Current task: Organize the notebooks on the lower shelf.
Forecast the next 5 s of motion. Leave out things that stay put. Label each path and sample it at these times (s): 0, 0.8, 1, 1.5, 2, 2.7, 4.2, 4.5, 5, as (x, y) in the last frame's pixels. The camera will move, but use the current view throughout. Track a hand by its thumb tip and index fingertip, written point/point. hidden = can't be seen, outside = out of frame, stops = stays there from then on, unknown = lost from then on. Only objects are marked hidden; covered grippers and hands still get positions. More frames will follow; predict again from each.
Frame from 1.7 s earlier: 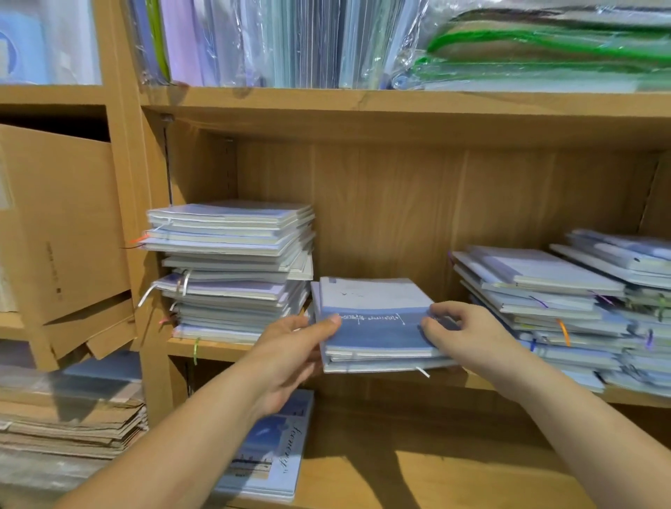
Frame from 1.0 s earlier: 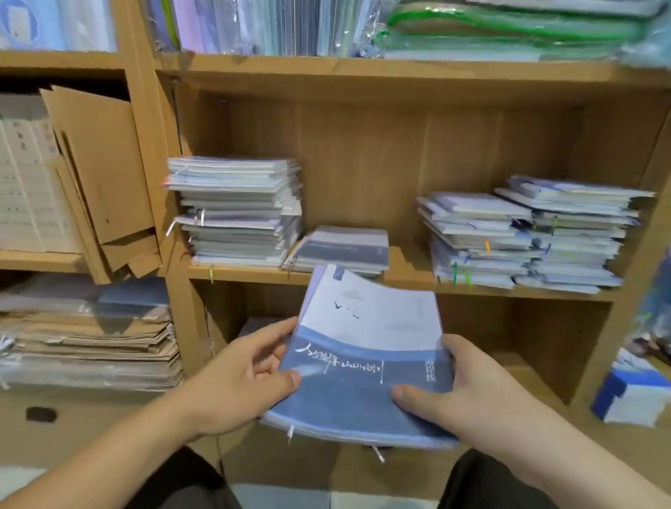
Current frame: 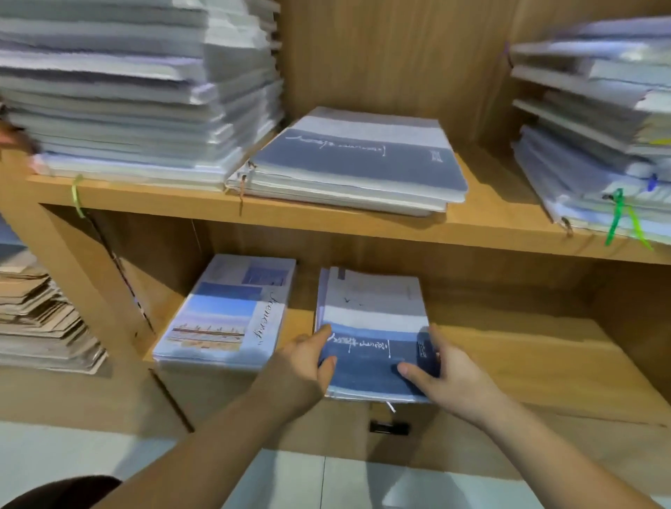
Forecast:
stack of blue and white notebooks: (374, 333) (364, 329) (365, 328) (364, 328) (362, 328) (358, 324) (360, 325) (360, 326) (352, 320)
left hand: (330, 356)/(326, 320) (331, 344)/(323, 341) (330, 341)/(322, 333) (332, 341)/(330, 338) (337, 403)/(320, 370) (330, 390)/(312, 370) (329, 384)/(322, 333) (319, 386)/(306, 365) (310, 368)/(297, 360)
right hand: (398, 366)/(419, 337) (392, 339)/(402, 332) (393, 330)/(401, 327) (394, 329)/(403, 328) (391, 412)/(408, 376) (386, 401)/(410, 380) (389, 397)/(404, 376) (388, 408)/(405, 378) (382, 391)/(396, 369)

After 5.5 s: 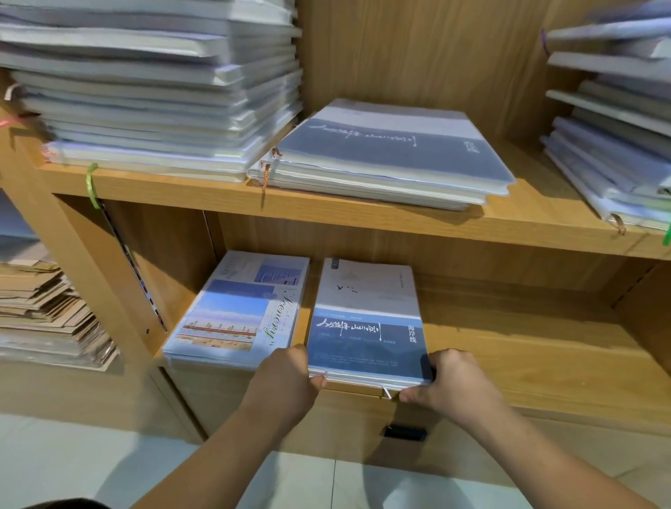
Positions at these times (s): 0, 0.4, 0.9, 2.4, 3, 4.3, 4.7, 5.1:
stack of dark gray and white notebooks: (388, 151) (388, 151) (388, 151) (388, 142) (447, 286) (534, 376) (524, 370) (525, 369)
left hand: (326, 372)/(315, 363) (324, 371)/(314, 360) (306, 413)/(288, 419) (319, 130)/(301, 181) (324, 336)/(314, 271) (490, 366)/(468, 356) (482, 366)/(463, 353) (480, 362)/(463, 350)
right hand: (398, 396)/(417, 373) (397, 394)/(417, 377) (410, 408)/(435, 401) (438, 137)/(466, 148) (580, 315)/(574, 238) (565, 364)/(583, 375) (559, 359)/(559, 359) (562, 373)/(554, 347)

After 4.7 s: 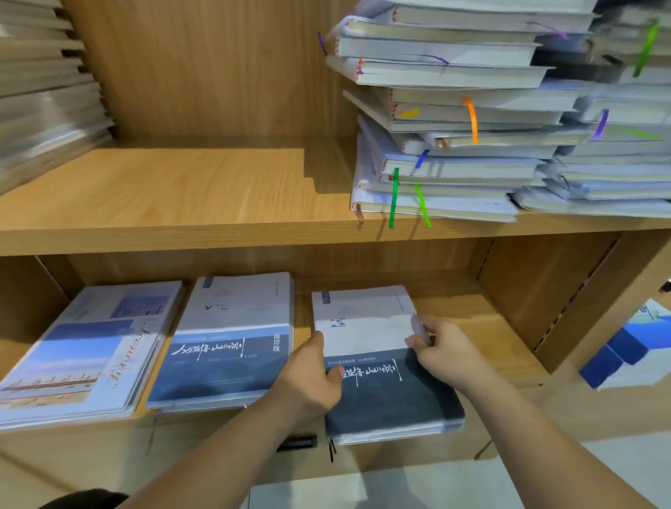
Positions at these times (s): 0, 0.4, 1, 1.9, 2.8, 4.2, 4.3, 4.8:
stack of dark gray and white notebooks: (380, 357) (382, 355) (376, 354) (367, 330) stops
left hand: (341, 361)/(326, 352) (340, 358)/(327, 348) (364, 433)/(330, 347) (330, 391)/(326, 335) (329, 391)/(327, 332) unknown
right hand: (412, 339)/(414, 339) (417, 352)/(414, 327) (417, 452)/(430, 349) (401, 401)/(414, 328) (396, 396)/(411, 327) unknown

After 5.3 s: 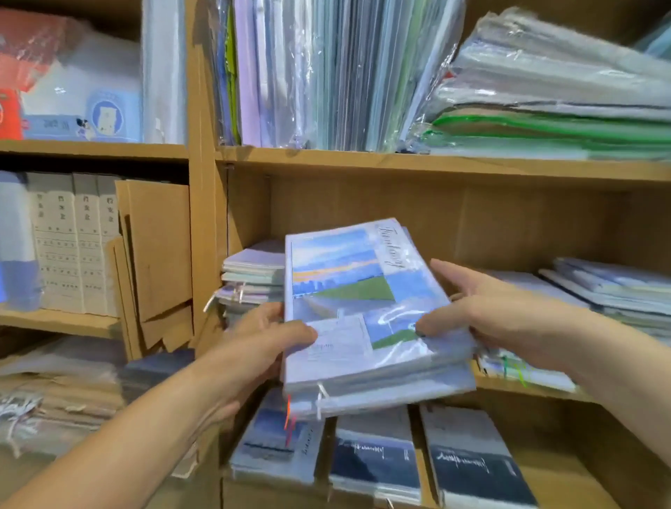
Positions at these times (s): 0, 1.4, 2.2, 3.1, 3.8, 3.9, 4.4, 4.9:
stack of Fantasy landscape notebooks: (367, 310) outside outside (578, 505) (578, 501) (573, 498) (572, 497) outside
left hand: (321, 341)/(320, 318) outside outside/(551, 492) outside/(555, 503) outside/(549, 506) outside/(545, 503) outside/(551, 507) outside
right hand: (411, 330)/(411, 269) outside/(659, 508) outside/(630, 500) outside outside outside outside outside

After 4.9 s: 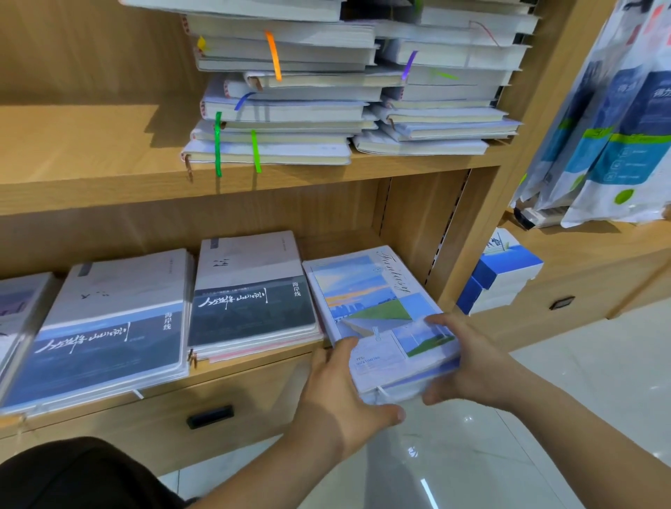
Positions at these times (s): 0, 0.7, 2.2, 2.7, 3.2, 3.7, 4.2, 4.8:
stack of Fantasy landscape notebooks: (377, 317) (381, 318) (381, 319) (381, 322) (385, 326) (386, 328) (386, 329) (376, 309)
left hand: (406, 419)/(372, 339) (355, 342)/(341, 317) (373, 392)/(350, 337) (364, 396)/(347, 334) (370, 405)/(352, 343) (370, 414)/(354, 354) (368, 414)/(357, 347) (368, 381)/(359, 321)
right hand: (425, 403)/(423, 325) (414, 317)/(417, 293) (423, 394)/(424, 322) (427, 402)/(426, 320) (437, 400)/(433, 330) (437, 396)/(435, 331) (439, 402)/(437, 327) (434, 372)/(425, 307)

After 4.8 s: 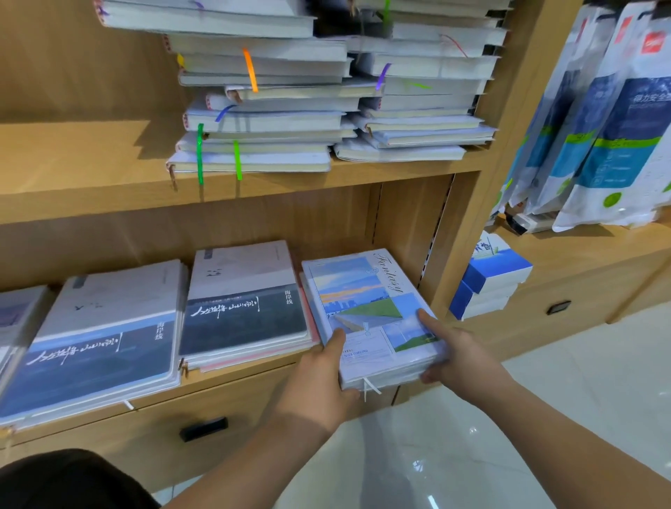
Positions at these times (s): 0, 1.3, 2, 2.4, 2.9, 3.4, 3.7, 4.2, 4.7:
stack of Fantasy landscape notebooks: (367, 315) (358, 288) (357, 286) (357, 286) (357, 286) (356, 288) (356, 284) (355, 282) (353, 279)
left hand: (358, 387)/(349, 327) (344, 346)/(326, 346) (338, 339)/(323, 342) (339, 340)/(326, 344) (340, 330)/(325, 348) (341, 343)/(327, 342) (337, 339)/(329, 344) (330, 340)/(325, 352) (325, 348)/(325, 345)
right hand: (427, 378)/(417, 312) (406, 347)/(413, 329) (406, 332)/(413, 322) (406, 338)/(410, 318) (399, 321)/(407, 311) (399, 339)/(408, 314) (397, 331)/(407, 311) (395, 322)/(417, 321) (400, 341)/(425, 336)

